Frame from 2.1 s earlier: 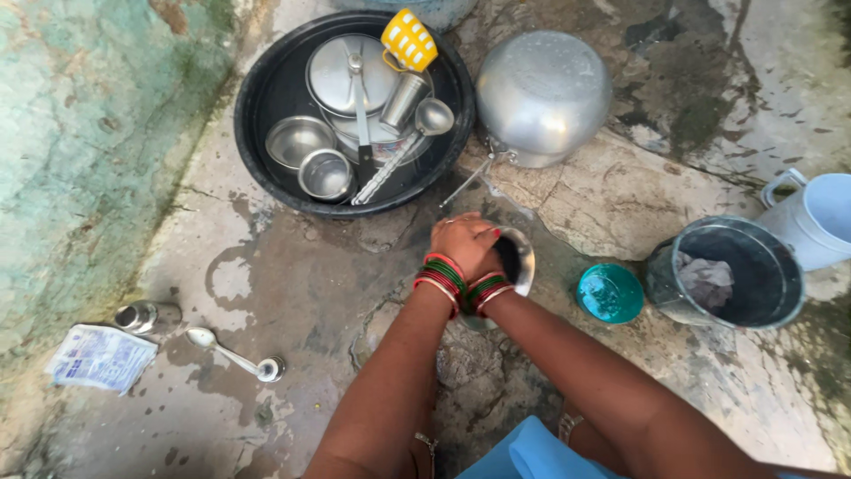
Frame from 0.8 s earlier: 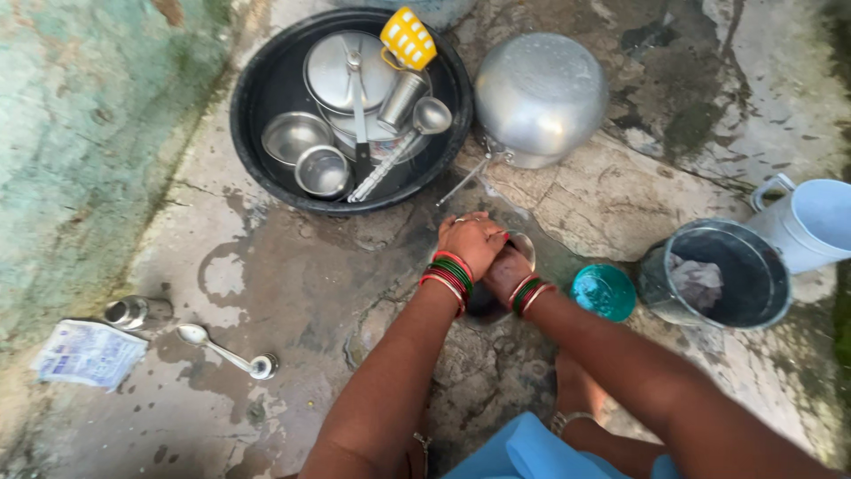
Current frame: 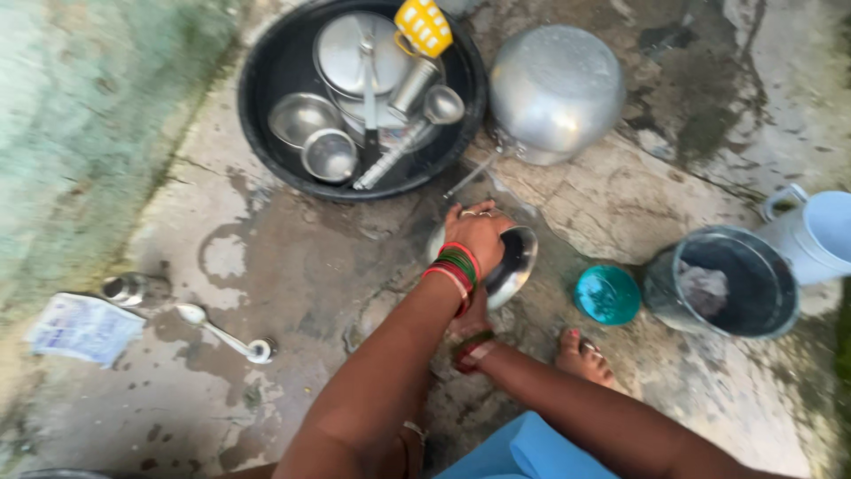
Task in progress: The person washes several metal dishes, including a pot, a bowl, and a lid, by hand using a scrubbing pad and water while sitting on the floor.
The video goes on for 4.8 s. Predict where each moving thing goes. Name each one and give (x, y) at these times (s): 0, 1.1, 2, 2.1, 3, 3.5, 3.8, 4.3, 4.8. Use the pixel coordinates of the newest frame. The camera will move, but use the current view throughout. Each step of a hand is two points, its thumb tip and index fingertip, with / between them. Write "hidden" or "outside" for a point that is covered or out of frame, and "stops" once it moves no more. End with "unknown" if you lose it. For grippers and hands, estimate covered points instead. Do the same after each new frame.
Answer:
left hand: (488, 246)/(505, 232) (477, 248)/(497, 231) (481, 241)/(504, 231) (477, 233)/(496, 227) (489, 236)/(500, 225) (479, 231)/(481, 218) (485, 225)/(483, 221) (485, 222)/(484, 219) (501, 227)/(500, 225)
right hand: (444, 284)/(449, 269) (467, 309)/(458, 296) (441, 302)/(442, 286) (481, 299)/(464, 290) (456, 308)/(455, 288) (439, 294)/(437, 281) (434, 279)/(427, 264) (441, 285)/(443, 283) (456, 272)/(458, 264)

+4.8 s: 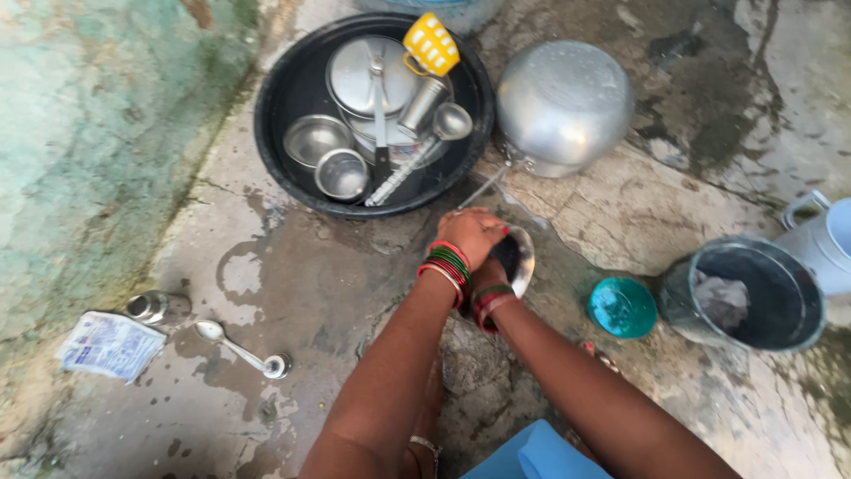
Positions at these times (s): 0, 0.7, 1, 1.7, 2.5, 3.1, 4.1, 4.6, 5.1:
small round steel pot: (489, 263) (484, 262) (482, 262) (489, 271) (479, 270) (517, 275) (507, 258) stops
steel wool scrubber: (504, 253) (496, 253) (495, 250) (523, 248) (563, 245) hidden hidden hidden hidden
left hand: (504, 230)/(503, 228) (492, 228)/(489, 221) (487, 228)/(486, 223) (502, 233)/(501, 231) (504, 281)/(484, 276) (509, 238)/(510, 260) (502, 212)/(516, 245) (490, 205)/(511, 237) (488, 206)/(511, 230)
right hand: (462, 275)/(464, 267) (447, 279)/(447, 277) (453, 278)/(452, 263) (469, 279)/(467, 256) (582, 220)/(556, 217) (530, 246)/(533, 237) (504, 287)/(514, 246) (501, 283)/(508, 238) (499, 290)/(508, 240)

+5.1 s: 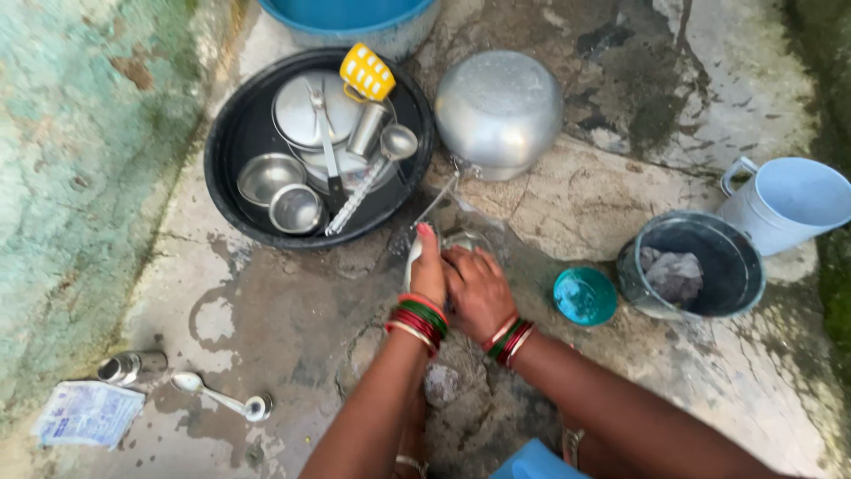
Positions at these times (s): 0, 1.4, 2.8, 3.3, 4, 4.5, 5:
small round steel pot: (449, 263) (478, 262) (431, 287) (438, 282) (440, 286) (447, 286) (458, 284)
steel wool scrubber: hidden hidden (421, 283) (426, 290) (425, 271) (444, 251) (494, 235)
left hand: (421, 223)/(452, 241) (413, 245)/(432, 245) (389, 266)/(392, 279) (396, 260)/(399, 271) (401, 257)/(402, 269) (409, 259)/(409, 276) (412, 278)/(416, 281)
right hand: (444, 302)/(441, 253) (504, 251)/(473, 257) (417, 296)/(414, 273) (420, 303)/(416, 281) (421, 279)/(423, 255) (441, 263)/(449, 242) (488, 239)/(490, 234)

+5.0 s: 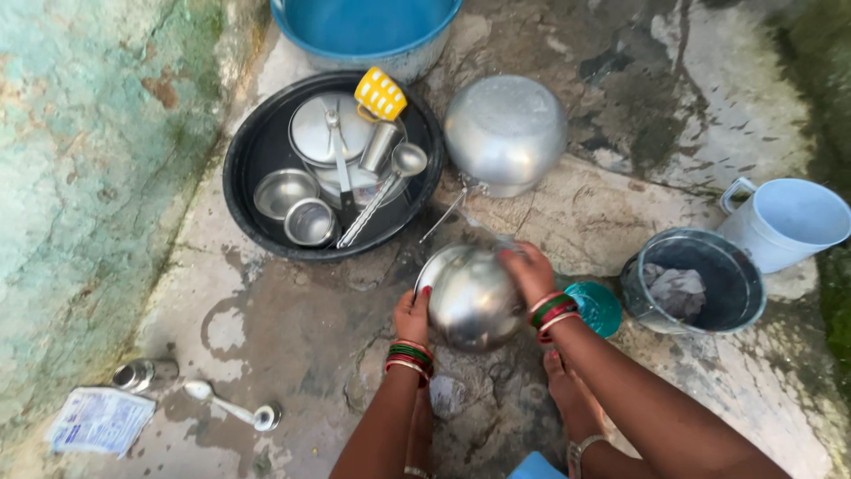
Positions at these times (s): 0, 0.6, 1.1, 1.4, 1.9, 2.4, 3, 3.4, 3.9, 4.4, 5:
small round steel pot: (471, 295) (468, 319) (460, 308) (446, 295) (445, 293) (445, 290) (452, 286) (450, 280) (476, 306) (474, 279) (475, 286)
steel wool scrubber: (508, 247) (472, 277) (434, 307) (499, 263) (478, 280) (464, 296) (456, 292) (474, 301) (495, 246) hidden hidden
left hand: (426, 287)/(429, 291) (422, 287)/(422, 304) (426, 277)/(430, 285) (400, 275)/(405, 283) (399, 275)/(405, 290) (399, 278)/(404, 294) (413, 273)/(419, 285) (405, 268)/(412, 280) (430, 280)/(430, 296) (427, 264)/(432, 265) (475, 278)/(462, 243)
right hand: (503, 251)/(504, 247) (505, 283)/(484, 289) (439, 321)/(434, 300) (489, 273)/(501, 259) (480, 289)/(490, 260) (469, 303)/(464, 281) (447, 312)/(445, 290) (466, 306)/(479, 278) (490, 243)/(484, 240) (526, 261)/(500, 265) (479, 257)/(474, 245)

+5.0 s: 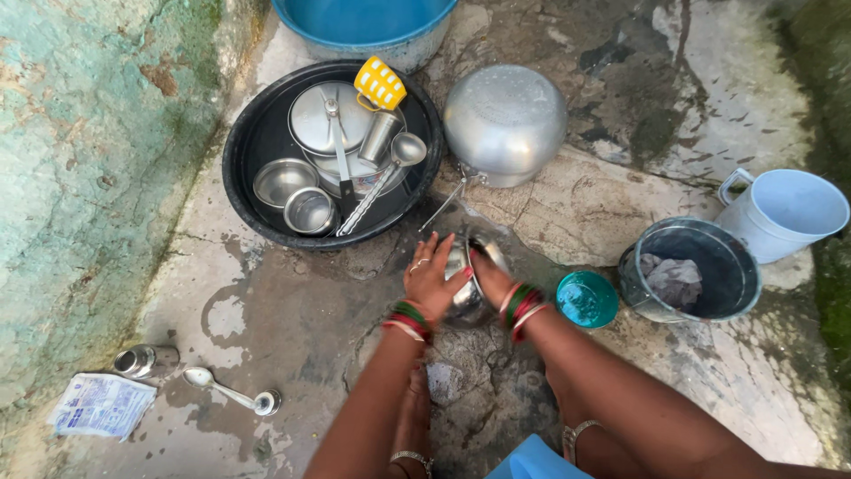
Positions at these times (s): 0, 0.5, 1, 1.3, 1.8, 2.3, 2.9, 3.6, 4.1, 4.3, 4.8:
small round steel pot: (468, 277) (489, 287) (463, 276) (459, 273) (463, 281) (465, 276) (466, 274) (471, 272) stops
left hand: (467, 269)/(454, 234) (518, 300)/(512, 276) (466, 255)/(470, 244) (460, 244)/(461, 237) (459, 269)/(475, 253) (454, 267)/(470, 242) (446, 262)/(460, 237) (461, 251)/(474, 236) (467, 249)/(476, 243) (461, 244)/(467, 237) (465, 247)/(469, 238)
right hand: (472, 248)/(467, 237) (468, 298)/(465, 290) (466, 278)/(462, 265) (433, 308)/(429, 294) (432, 306)/(426, 298) (431, 322)/(435, 305) (464, 321)/(452, 311) (453, 330)/(444, 309) (459, 302)/(461, 294) (443, 299)/(444, 295) (447, 287)/(447, 274)

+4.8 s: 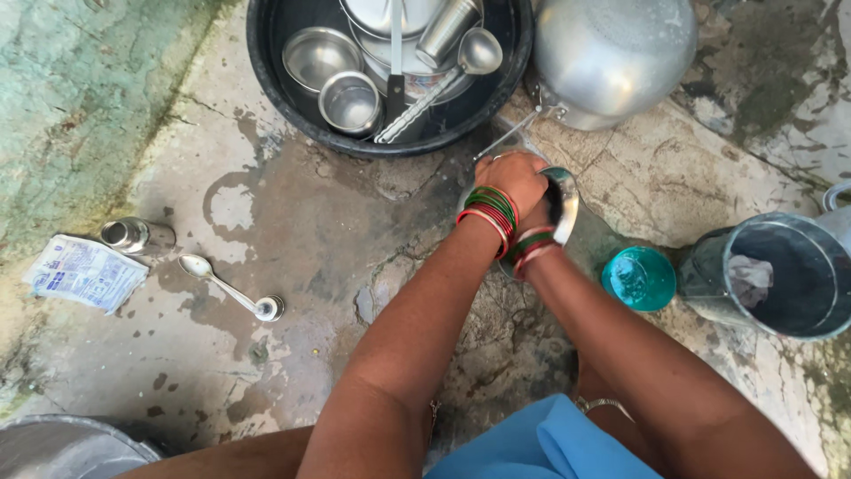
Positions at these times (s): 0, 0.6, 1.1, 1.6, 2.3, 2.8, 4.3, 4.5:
small round steel pot: (532, 213) (531, 208) (534, 211) (535, 207) (533, 212) (502, 202) (600, 161) (702, 126)
steel wool scrubber: (547, 203) (550, 206) (548, 200) (551, 198) (541, 231) (570, 211) (551, 221) (551, 221)
left hand: (538, 179)/(543, 169) (547, 178)/(551, 171) (547, 175)/(546, 168) (544, 172)/(543, 167) (538, 178)/(538, 172) (475, 166)/(477, 155) (460, 173)/(464, 172) (468, 174)/(472, 173)
right hand: (495, 217)/(497, 203) (491, 236)/(489, 231) (481, 216)/(479, 204) (493, 210)/(495, 190) (547, 200)/(531, 207) (568, 214)/(572, 190) (659, 131)/(665, 143) (773, 117)/(748, 113)

